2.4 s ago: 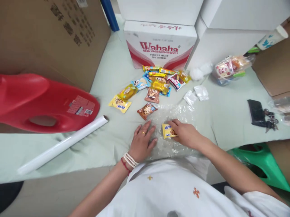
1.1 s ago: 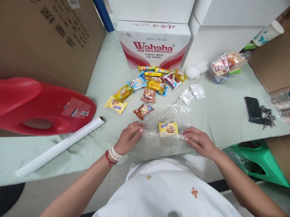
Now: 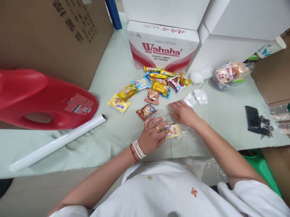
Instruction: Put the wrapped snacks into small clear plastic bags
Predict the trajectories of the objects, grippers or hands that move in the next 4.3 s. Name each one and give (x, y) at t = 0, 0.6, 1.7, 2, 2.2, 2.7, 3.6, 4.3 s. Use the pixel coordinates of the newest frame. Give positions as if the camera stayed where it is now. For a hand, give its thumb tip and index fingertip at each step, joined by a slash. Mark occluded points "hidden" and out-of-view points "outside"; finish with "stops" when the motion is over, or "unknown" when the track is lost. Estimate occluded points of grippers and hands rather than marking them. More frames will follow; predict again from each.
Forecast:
yellow cookie packet: (173, 130) (169, 132) (177, 130) (174, 129) (173, 128) (195, 118) (205, 92) (200, 90)
clear plastic bag: (172, 124) (171, 130) (180, 131) (178, 131) (174, 128) (195, 118) (205, 92) (200, 89)
left hand: (165, 135)/(172, 132) (158, 132)/(162, 133) (173, 131)/(173, 126) (173, 132)/(169, 127) (171, 130)/(170, 126) (167, 129)/(166, 122) (144, 141)/(146, 139) (143, 141)/(147, 139)
right hand: (173, 113)/(171, 108) (175, 137)/(165, 134) (185, 133)/(182, 127) (184, 129)/(181, 128) (179, 136)/(173, 130) (203, 123)/(204, 116) (213, 91)/(210, 91) (198, 95)/(198, 91)

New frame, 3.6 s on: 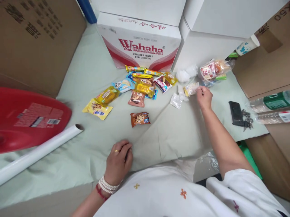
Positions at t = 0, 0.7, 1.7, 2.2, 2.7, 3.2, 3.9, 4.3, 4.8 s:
yellow cookie packet: (192, 90) (186, 89) (227, 76) (222, 77) (220, 74) (216, 73) (225, 75) (242, 75) (241, 71)
clear plastic bag: (192, 90) (187, 88) (227, 76) (222, 77) (220, 74) (216, 73) (225, 75) (242, 75) (241, 71)
plastic-covered bowl of snacks: (214, 72) (214, 72) (214, 72) (214, 72) (214, 72) (214, 72) (213, 70) (229, 71) (228, 68)
right hand: (198, 89)/(196, 89) (185, 94)/(185, 90) (234, 72)/(229, 71) (225, 77)/(223, 73) (224, 77)/(219, 73) (215, 78)/(217, 74) (209, 84)/(208, 84) (224, 83)/(222, 82) (223, 81)/(223, 80)

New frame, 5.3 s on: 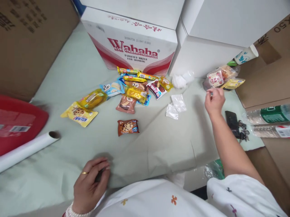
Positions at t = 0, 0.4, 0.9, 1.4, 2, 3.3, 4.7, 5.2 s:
clear plastic bag: (172, 112) (174, 115) (151, 135) (146, 132) (146, 136) (147, 133) (156, 135) (152, 148)
left hand: (107, 166)/(110, 165) (128, 153)/(131, 153) (148, 141)/(147, 139) (142, 136)/(142, 138) (143, 143)/(142, 138) (130, 127)/(128, 128) (130, 133)/(128, 134) (151, 153)/(150, 140)
right hand: (207, 94)/(204, 91) (171, 121)/(172, 122) (148, 140)/(152, 139) (144, 142)/(147, 138) (144, 140)/(146, 141) (163, 121)/(162, 114) (179, 124)/(183, 126) (164, 126)/(167, 126)

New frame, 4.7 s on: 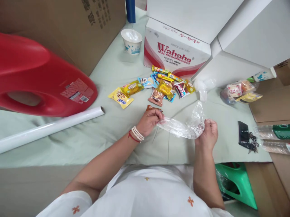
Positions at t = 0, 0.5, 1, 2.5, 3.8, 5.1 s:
clear plastic bag: (184, 125) (182, 134) (180, 127) (180, 123) (191, 129) (171, 126)
left hand: (164, 119)/(162, 120) (188, 134)/(181, 127) (179, 121)/(167, 124) (173, 117)/(169, 120) (176, 153)/(173, 152) (161, 122)/(155, 125)
right hand: (207, 119)/(207, 123) (199, 116)/(197, 118) (191, 124)/(188, 126) (188, 115)/(186, 121) (195, 116)/(194, 120) (185, 119)/(185, 124)

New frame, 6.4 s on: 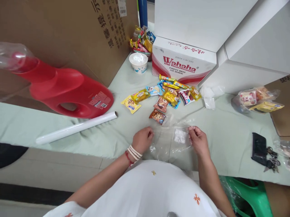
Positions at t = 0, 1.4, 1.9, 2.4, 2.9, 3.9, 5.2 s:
clear plastic bag: (169, 140) (179, 138) (175, 139) (172, 145) (173, 132) (169, 134) (181, 134)
maroon and white snack packet: (187, 97) (187, 97) (192, 94) (168, 138) (170, 137) (167, 133) (180, 134)
left hand: (154, 133)/(151, 134) (163, 144)/(167, 133) (163, 144)/(168, 134) (154, 142)/(161, 132) (149, 139)/(150, 141) (156, 124)/(154, 113) (177, 139)/(180, 132)
right hand: (188, 127)/(188, 131) (213, 112)/(213, 108) (193, 101)/(195, 95) (179, 137)/(178, 134) (187, 152)/(183, 154) (172, 143)/(162, 138) (183, 137)/(178, 133)

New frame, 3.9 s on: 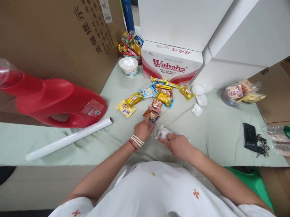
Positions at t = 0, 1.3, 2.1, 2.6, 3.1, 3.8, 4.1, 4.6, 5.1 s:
clear plastic bag: (167, 134) (177, 133) (214, 98) stops
maroon and white snack packet: (164, 133) (177, 132) (214, 98) stops
white paper bowl with blue print: (129, 67) (129, 67) (129, 67) (129, 66) (166, 125) (172, 139) (173, 138) (170, 138) (191, 143)
bunch of folded plastic bags: (129, 63) (129, 63) (129, 63) (128, 63) (167, 125) (168, 140) (197, 132) (201, 92) (204, 92)
left hand: (153, 125)/(150, 115) (175, 137)/(176, 130) (139, 121)/(140, 119) (132, 73)/(132, 70) (157, 132)/(163, 131) (160, 142)/(169, 136) (161, 147)/(170, 143) (158, 149)/(166, 149) (175, 150)/(184, 151)
right hand: (170, 142)/(160, 139) (179, 135)/(174, 132) (218, 98)/(220, 101) (218, 146)/(219, 145) unknown

